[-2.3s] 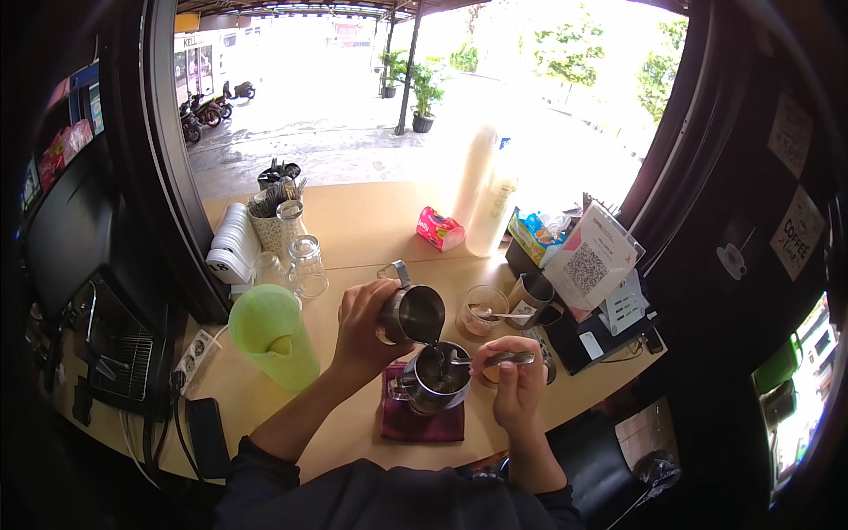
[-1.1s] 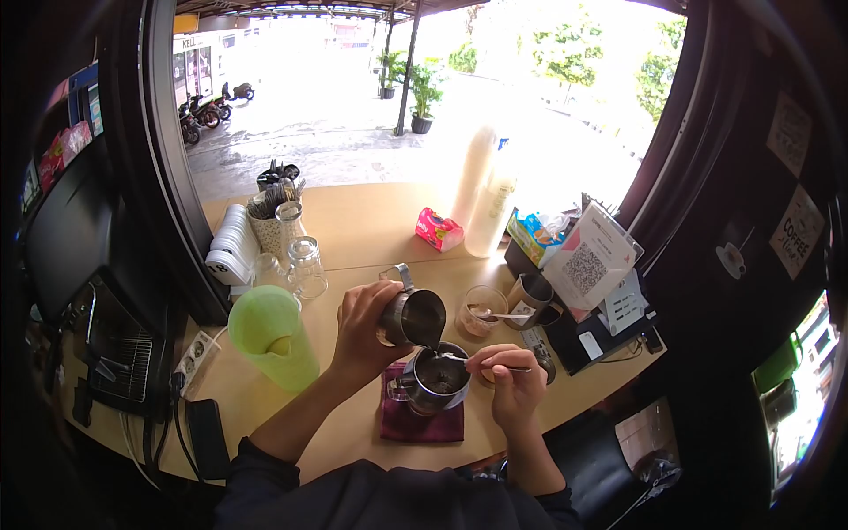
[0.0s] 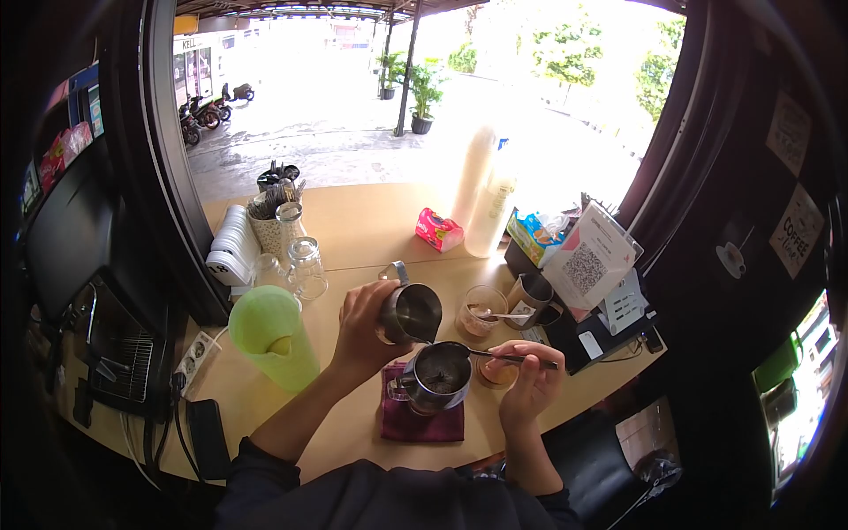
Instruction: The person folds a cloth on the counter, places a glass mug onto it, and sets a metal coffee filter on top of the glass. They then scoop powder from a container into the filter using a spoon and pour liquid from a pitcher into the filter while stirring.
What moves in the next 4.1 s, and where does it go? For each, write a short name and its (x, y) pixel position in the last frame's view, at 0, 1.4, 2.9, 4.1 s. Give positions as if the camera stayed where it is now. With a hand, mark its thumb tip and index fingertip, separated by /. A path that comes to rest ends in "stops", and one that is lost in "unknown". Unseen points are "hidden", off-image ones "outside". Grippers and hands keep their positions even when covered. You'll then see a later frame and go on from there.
small steel pitcher: (409, 314) (386, 323) (403, 305) (419, 323)
left hand: (410, 342)/(397, 284) (394, 348)/(365, 307) (381, 251)/(382, 253) (413, 262)/(412, 250)
right hand: (526, 356)/(519, 347) (530, 350)/(517, 345) (547, 352)/(532, 347) (504, 349)/(491, 344)

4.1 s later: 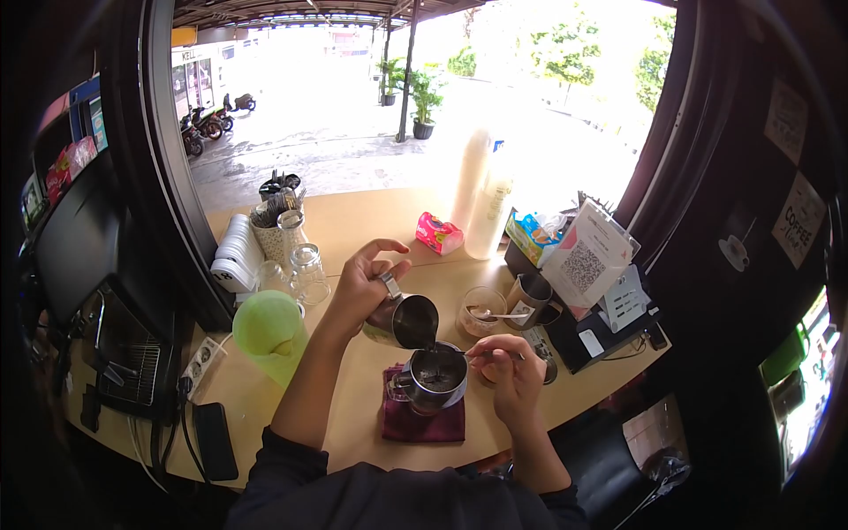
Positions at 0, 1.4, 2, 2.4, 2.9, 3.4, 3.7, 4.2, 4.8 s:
small steel pitcher: (404, 319) (394, 326) (388, 325) (389, 325) (387, 305) stops
metal spoon: (477, 354) (469, 339) (456, 327) (464, 334) (458, 337) (438, 325) (442, 318) stops
left hand: (407, 264)/(406, 253) (376, 294)/(377, 285) (368, 291)/(372, 288) (370, 293)/(373, 288) (357, 301)/(358, 283) (417, 317)/(423, 313) (430, 341)/(440, 339) stops
right hand: (496, 347)/(484, 342) (498, 324)/(497, 310) (482, 314)/(489, 294) (489, 319)/(492, 303) (497, 308)/(487, 295) (452, 305)/(443, 282) (474, 296)/(473, 274) (520, 310)/(524, 300) (503, 311)/(506, 314)

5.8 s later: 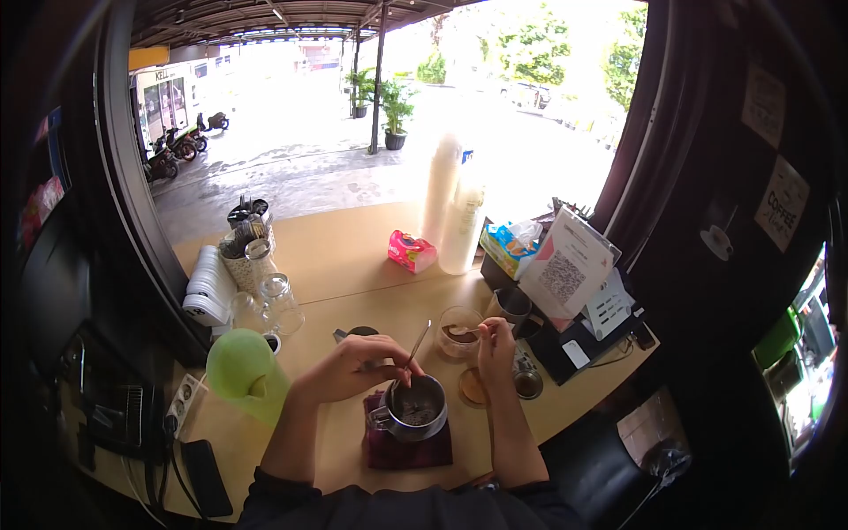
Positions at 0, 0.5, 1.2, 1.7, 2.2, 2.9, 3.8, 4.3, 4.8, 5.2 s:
metal spoon: (415, 350) (416, 351) (415, 352) (411, 354) (417, 360) hidden (416, 363) stops
metal spoon: (472, 333) (476, 332) (491, 330) (508, 349) (471, 396) (451, 406) (455, 401) (457, 399) (462, 393) (457, 398)
right hand: (481, 324)/(483, 327) (482, 328)/(480, 330) (521, 324)/(509, 325) (569, 344)/(544, 340) (511, 399)/(500, 386) (459, 410)/(461, 406) unknown

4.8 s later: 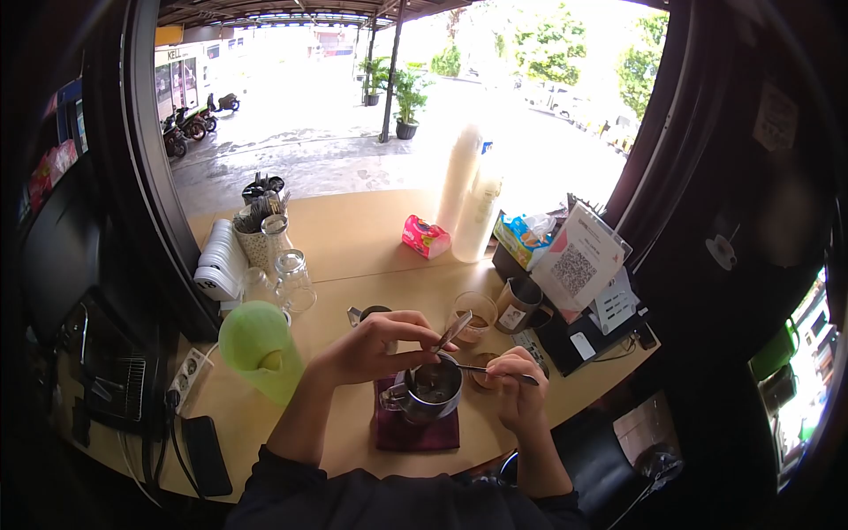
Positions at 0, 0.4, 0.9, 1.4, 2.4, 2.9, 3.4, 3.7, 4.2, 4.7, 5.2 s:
metal spoon: (482, 371) (478, 376) (513, 308) (492, 314) (487, 320) (491, 319) (490, 320) (490, 321) (493, 319) stops
right hand: (494, 371)/(491, 368) (485, 379)/(485, 375) (541, 298)/(534, 302) (503, 304)/(506, 310) (492, 312)/(499, 317) (496, 312)/(501, 317) (492, 312)/(498, 318) (493, 313)/(499, 319) (500, 310)/(503, 317) (503, 310)/(504, 317) (512, 308)/(508, 317)

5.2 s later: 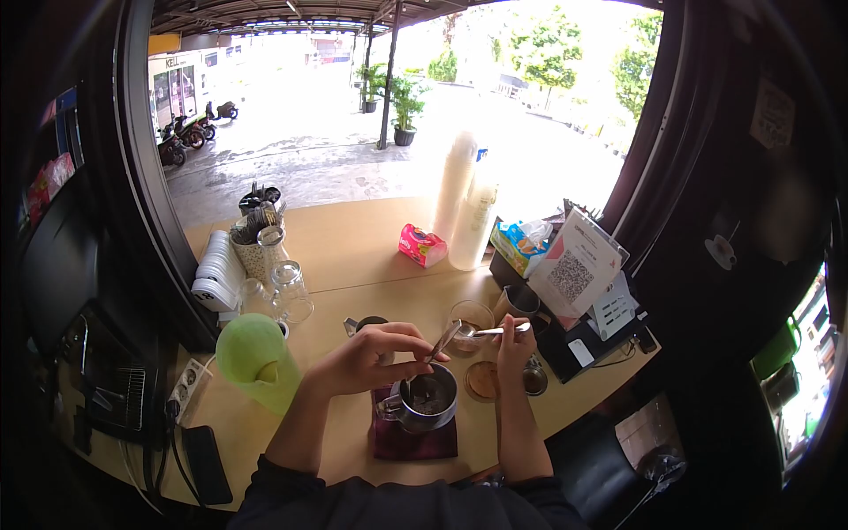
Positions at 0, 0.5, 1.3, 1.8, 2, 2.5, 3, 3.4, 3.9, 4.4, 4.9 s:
metal spoon: (494, 331) (496, 332) (497, 330) (497, 331) (496, 332) (515, 328) (487, 375) (476, 391) (467, 405) stops
right hand: (508, 317)/(505, 325) (515, 316)/(509, 326) (518, 315)/(511, 325) (520, 315)/(512, 327) (517, 315)/(512, 328) (556, 312)/(541, 326) (537, 340)/(524, 351) (501, 382)/(499, 379) (488, 412)/(493, 399) (476, 412)/(486, 399) (479, 405)/(483, 396)

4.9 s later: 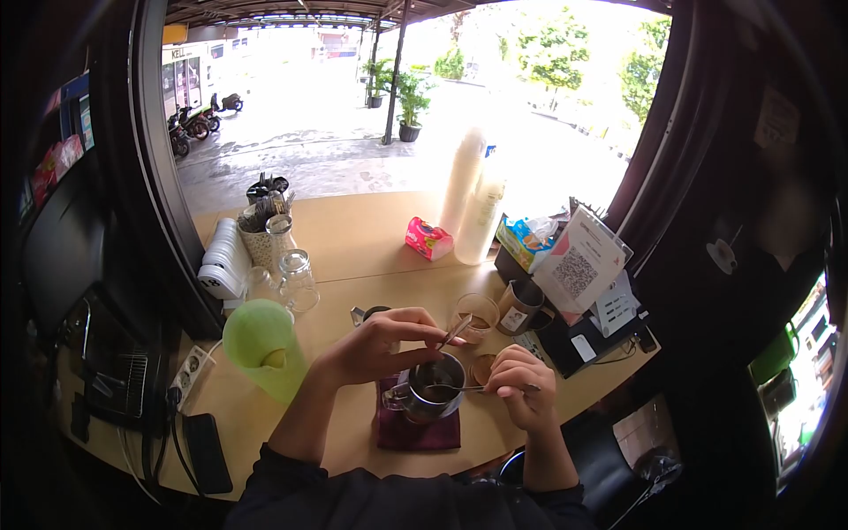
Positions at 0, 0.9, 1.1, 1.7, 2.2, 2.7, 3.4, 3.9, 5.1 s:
small steel pitcher: (376, 314) (376, 314) (376, 314) (376, 314) (376, 314) (382, 331) (393, 324) (400, 323) (407, 327)
metal spoon: (445, 342) (446, 339) (446, 341) (465, 345) (482, 387) (482, 390) (482, 383) stops
metal spoon: (477, 388) (499, 320) stops
left hand: (435, 355)/(455, 340) (437, 352)/(461, 339) (439, 354)/(463, 338) (447, 354)/(464, 343) (372, 350)/(353, 310) (401, 349)/(354, 313) (408, 350)/(382, 294) (411, 352)/(392, 289) (409, 357)/(403, 295)
right hand: (488, 391)/(492, 383) (512, 313)/(513, 313) (538, 326)/(550, 321) (451, 350)/(452, 337) (471, 408)/(475, 386) (475, 413)/(482, 392) (485, 398)/(495, 382) stops

